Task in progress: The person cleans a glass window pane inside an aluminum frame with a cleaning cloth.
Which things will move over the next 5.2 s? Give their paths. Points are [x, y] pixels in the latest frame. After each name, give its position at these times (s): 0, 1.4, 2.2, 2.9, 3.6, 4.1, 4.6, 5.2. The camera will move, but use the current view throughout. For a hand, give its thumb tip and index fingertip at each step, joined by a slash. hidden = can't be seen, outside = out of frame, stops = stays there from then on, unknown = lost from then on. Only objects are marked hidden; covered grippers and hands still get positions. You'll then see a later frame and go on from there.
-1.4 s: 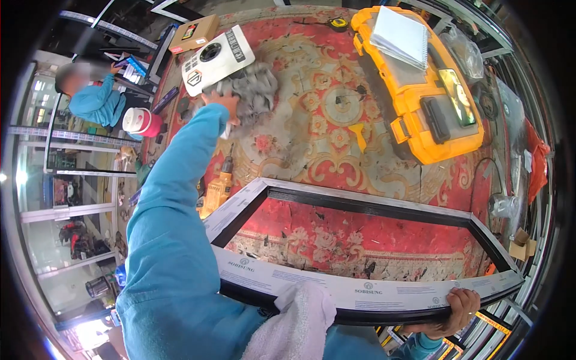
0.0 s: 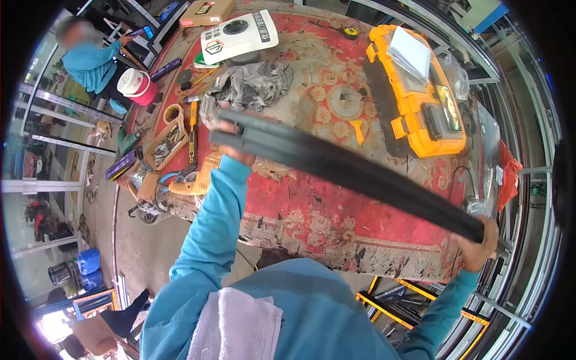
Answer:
black aluminum window frame with white tape: [351, 175] [406, 152] [437, 179] [408, 172] [402, 186] stops
left hand: [220, 111]/[250, 113] [267, 65]/[269, 55] [248, 60]/[259, 62] [241, 68]/[254, 69] [232, 83]/[246, 80] [225, 92]/[241, 88] stops
right hand: [452, 235]/[480, 219] [458, 198]/[484, 188] [469, 207]/[490, 194] [471, 145]/[472, 144] [468, 124]/[460, 122] [471, 125]/[463, 121] [462, 124]/[463, 117] [459, 124]/[463, 116]

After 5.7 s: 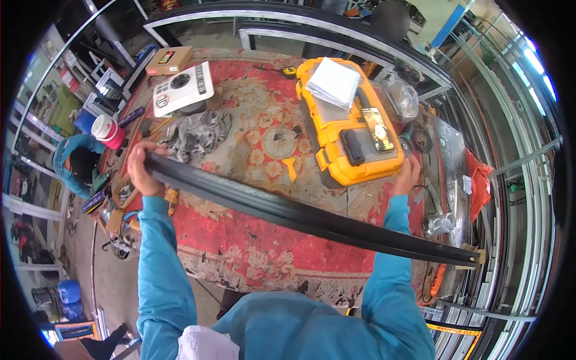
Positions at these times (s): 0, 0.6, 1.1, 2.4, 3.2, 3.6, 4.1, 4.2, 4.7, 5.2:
black aluminum window frame with white tape: [301, 219] [278, 212] [246, 264] [271, 245] [240, 245] [229, 245] [234, 245] [233, 240] [247, 243] [279, 242]
grey cleaning cloth: [198, 134] [198, 134] [198, 134] [198, 134] [198, 134] [185, 139] [254, 175] [235, 208] [244, 214] [226, 232]
left hand: [137, 150]/[153, 144] [146, 142]/[162, 140] [109, 192]/[120, 186] [190, 235]/[183, 228] [185, 286]/[186, 285] [185, 285]/[188, 283] [185, 280]/[188, 278] [184, 278]/[187, 277] [178, 275]/[186, 277] [165, 274]/[181, 273]
right hand: [407, 161]/[410, 155] [420, 256]/[408, 222] [428, 291]/[421, 258] [343, 202]/[335, 209] [206, 169]/[207, 163] [172, 146]/[173, 135] [231, 177]/[229, 152] [213, 208]/[213, 186] [211, 239]/[209, 230] [199, 284]/[192, 278]

